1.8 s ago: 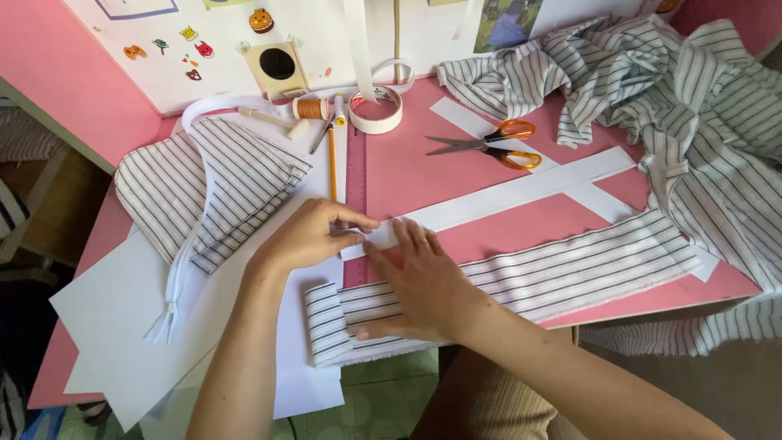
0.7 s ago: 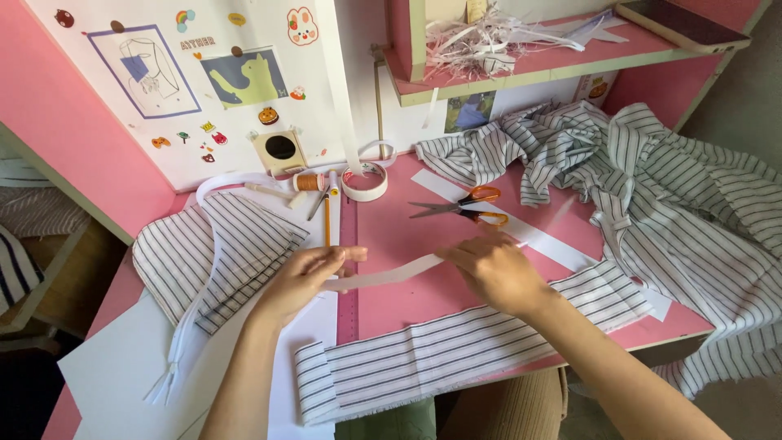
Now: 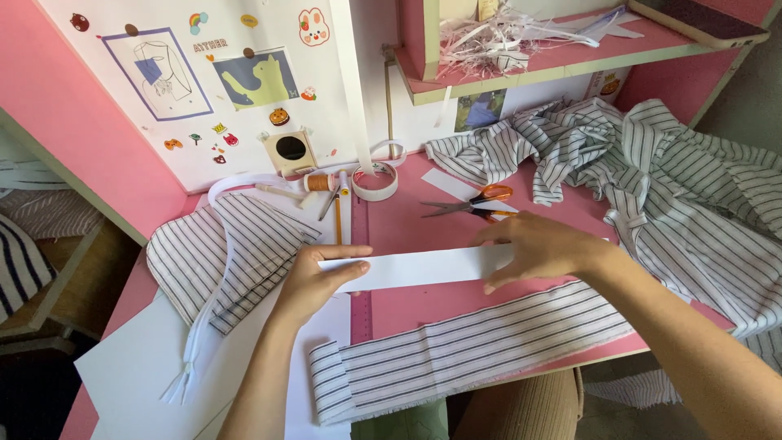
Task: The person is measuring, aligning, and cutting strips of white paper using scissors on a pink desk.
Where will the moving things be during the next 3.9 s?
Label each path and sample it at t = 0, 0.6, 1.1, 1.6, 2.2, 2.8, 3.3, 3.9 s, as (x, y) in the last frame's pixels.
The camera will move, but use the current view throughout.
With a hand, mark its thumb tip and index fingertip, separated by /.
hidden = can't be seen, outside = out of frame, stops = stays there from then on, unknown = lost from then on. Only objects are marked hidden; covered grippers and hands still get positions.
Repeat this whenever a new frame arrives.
long wide white paper strip: (468, 263) (493, 271) (491, 265) (516, 275) (516, 266) (515, 256) stops
left hand: (370, 267)/(371, 245) (406, 296)/(417, 269) (374, 294)/(377, 281) (356, 315)/(370, 302) (382, 301)/(361, 277) (392, 304)/(360, 292) (393, 303)/(363, 299) (396, 302)/(367, 309)
right hand: (482, 286)/(472, 256) (440, 317)/(436, 275) (457, 285)/(451, 254) (484, 284)/(478, 273) (397, 320)/(389, 308) (399, 321)/(395, 306) stops

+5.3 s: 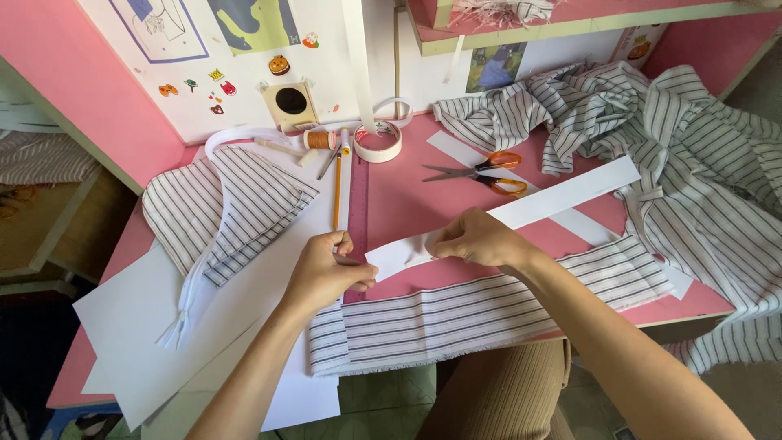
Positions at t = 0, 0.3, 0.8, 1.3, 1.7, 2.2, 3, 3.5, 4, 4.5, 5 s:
long wide white paper strip: (508, 216) (509, 221) (476, 238) (489, 231) (501, 228) (494, 232) stops
left hand: (378, 273)/(346, 258) (365, 282)/(341, 260) (341, 287)/(320, 267) (420, 282)/(417, 267) (424, 280)/(419, 264) (410, 272)/(419, 269) (417, 269)/(415, 262) (417, 275)/(402, 261) (408, 277)/(393, 266) (391, 280)/(381, 273) (386, 283)/(379, 276)
right hand: (435, 254)/(436, 256) (435, 253)/(438, 254) (484, 237)/(488, 240) (450, 239)/(440, 226) (436, 226)/(421, 230) (428, 258)/(420, 253) (435, 264)/(414, 251) (441, 260)/(415, 242) (440, 261)/(413, 244) (442, 263)/(412, 259) (440, 264)/(412, 262)

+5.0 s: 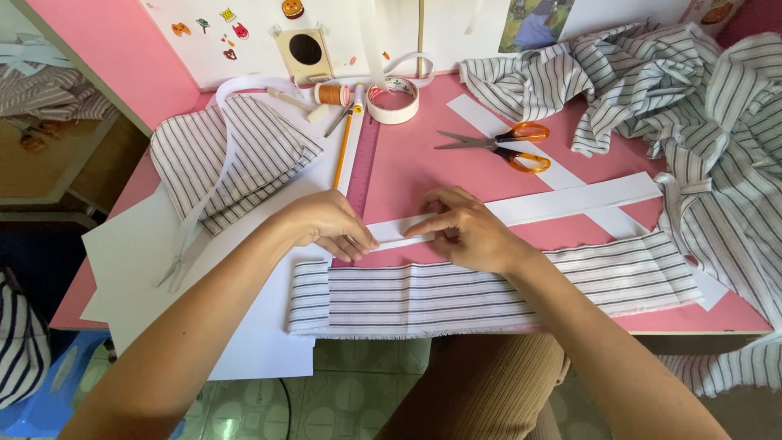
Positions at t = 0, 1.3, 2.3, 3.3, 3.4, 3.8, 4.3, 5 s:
long wide white paper strip: (501, 213) (494, 219) (488, 222) (467, 201) stops
orange-handled scissors: (494, 144) (494, 144) (494, 144) (495, 147) (497, 142) (465, 134) (431, 178) (432, 234)
long narrow white tape strip: (370, 40) (370, 40) (370, 40) outside outside outside outside outside
left hand: (375, 253)/(372, 244) (350, 259)/(328, 247) (342, 218)/(337, 196) (373, 91)/(373, 84) (376, 98)/(375, 94) (373, 92)/(372, 85) (379, 153)/(378, 147) (380, 157)/(378, 137)
right hand: (436, 239)/(404, 234) (429, 246)/(398, 244) (515, 148)/(508, 118) (534, 153)/(501, 126) (533, 151)/(511, 129) (453, 156)/(469, 125) (409, 185)/(415, 188) (406, 242)/(411, 234)

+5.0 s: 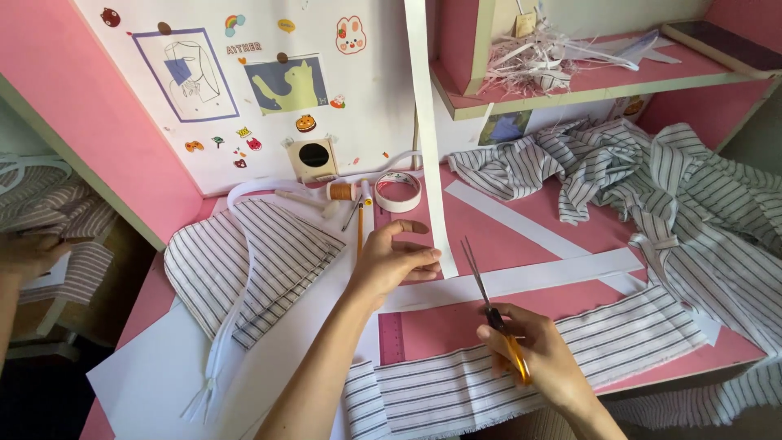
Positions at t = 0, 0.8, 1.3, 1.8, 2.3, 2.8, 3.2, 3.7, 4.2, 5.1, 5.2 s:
orange-handled scissors: (494, 317) (491, 325) (489, 325) (490, 328) (488, 331) (487, 332) (487, 333) (486, 333) (506, 336) (485, 310) (486, 306)
long narrow white tape strip: (426, 137) (447, 136) (454, 144) (453, 150) (451, 153) (450, 155) (451, 154) (451, 156) (445, 150) (459, 158) (461, 156)
left hand: (441, 254)/(430, 235) (466, 275)/(459, 229) (468, 276)/(421, 188) (467, 279)/(422, 186) (466, 281)/(429, 193) (462, 262)/(450, 224) (459, 259)/(442, 233) (460, 259)/(438, 238) (457, 256)/(433, 239) (464, 259)/(436, 247) (466, 259)/(435, 248)
right hand: (479, 329)/(471, 318) (475, 340)/(467, 328) (474, 342)/(463, 325) (471, 347)/(466, 322) (470, 352)/(466, 329) (469, 354)/(467, 333) (466, 356)/(465, 331) (464, 357)/(464, 337) (496, 354)/(499, 362) (466, 327)/(461, 317) (467, 322)/(455, 302)

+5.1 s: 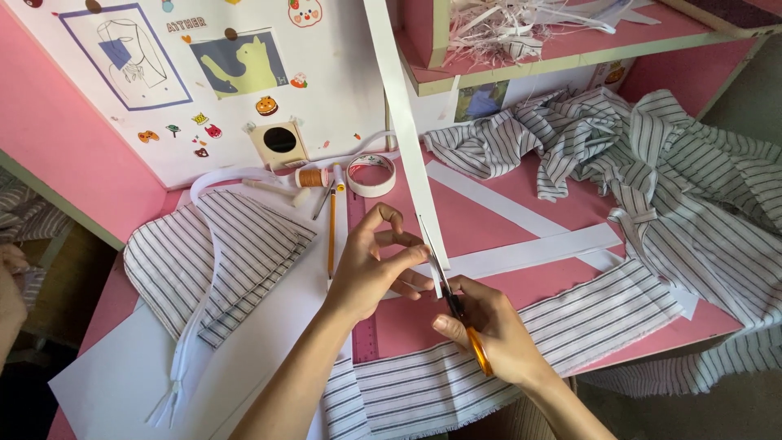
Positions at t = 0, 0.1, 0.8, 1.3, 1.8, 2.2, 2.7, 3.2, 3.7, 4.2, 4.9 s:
orange-handled scissors: (452, 301) (451, 297) (446, 295) (450, 295) (448, 293) (449, 298) (444, 288) (446, 294) (435, 268) (438, 254) (435, 260)
long narrow white tape strip: (407, 141) (409, 138) (408, 130) (408, 128) (403, 124) (402, 116) (388, 98) (384, 91) (388, 84) (384, 68) (384, 66)
left hand: (427, 248)/(398, 237) (429, 249)/(397, 239) (434, 255)/(398, 244) (435, 254)/(401, 246) (433, 250)/(414, 239) (401, 208)/(404, 215) (408, 202)/(408, 200) (398, 195)/(401, 194) (406, 200)/(410, 197) (411, 201)/(416, 204) (411, 200)/(413, 207)
right hand: (430, 320)/(428, 308) (429, 316)/(420, 294) (422, 311)/(427, 303) (422, 313)/(429, 305) (419, 312)/(430, 301) (421, 313)/(429, 299) (417, 308)/(427, 293) (435, 315)/(424, 306) (421, 285)/(418, 287) (417, 269)/(412, 260) (406, 269)/(414, 262)

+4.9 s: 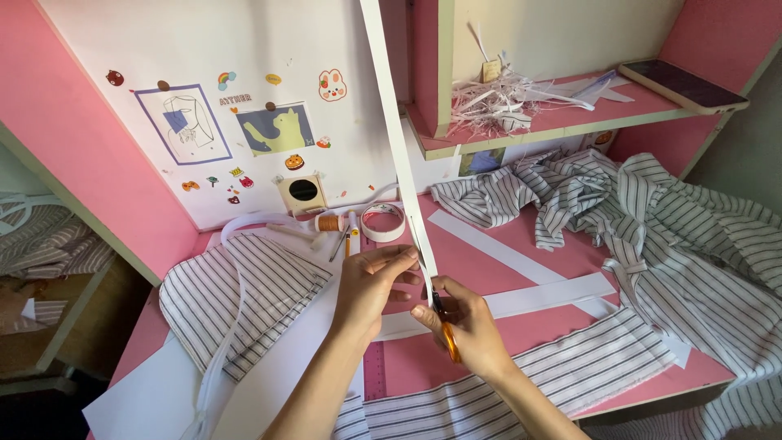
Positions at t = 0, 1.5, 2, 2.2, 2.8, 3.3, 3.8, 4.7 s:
orange-handled scissors: (437, 303) (438, 289) (435, 274) (434, 274) (436, 277) (439, 278) (431, 247) (426, 236)
long narrow white tape strip: (397, 144) (395, 117) (397, 123) (399, 123) (399, 124) (398, 122) (397, 113) (396, 106)
left hand: (417, 251)/(419, 256) (421, 261)/(425, 262) (420, 265)/(428, 262) (420, 263)/(428, 262) (426, 262)/(430, 263) (420, 263)/(425, 264) (422, 264)/(432, 272) (420, 271)/(428, 281)
right hand: (412, 310)/(419, 304) (421, 304)/(411, 289) (412, 286)/(412, 278) (411, 287)/(413, 277) (410, 293)/(417, 284) (422, 293)/(421, 290) (407, 258)/(411, 267) (396, 243)/(401, 249)

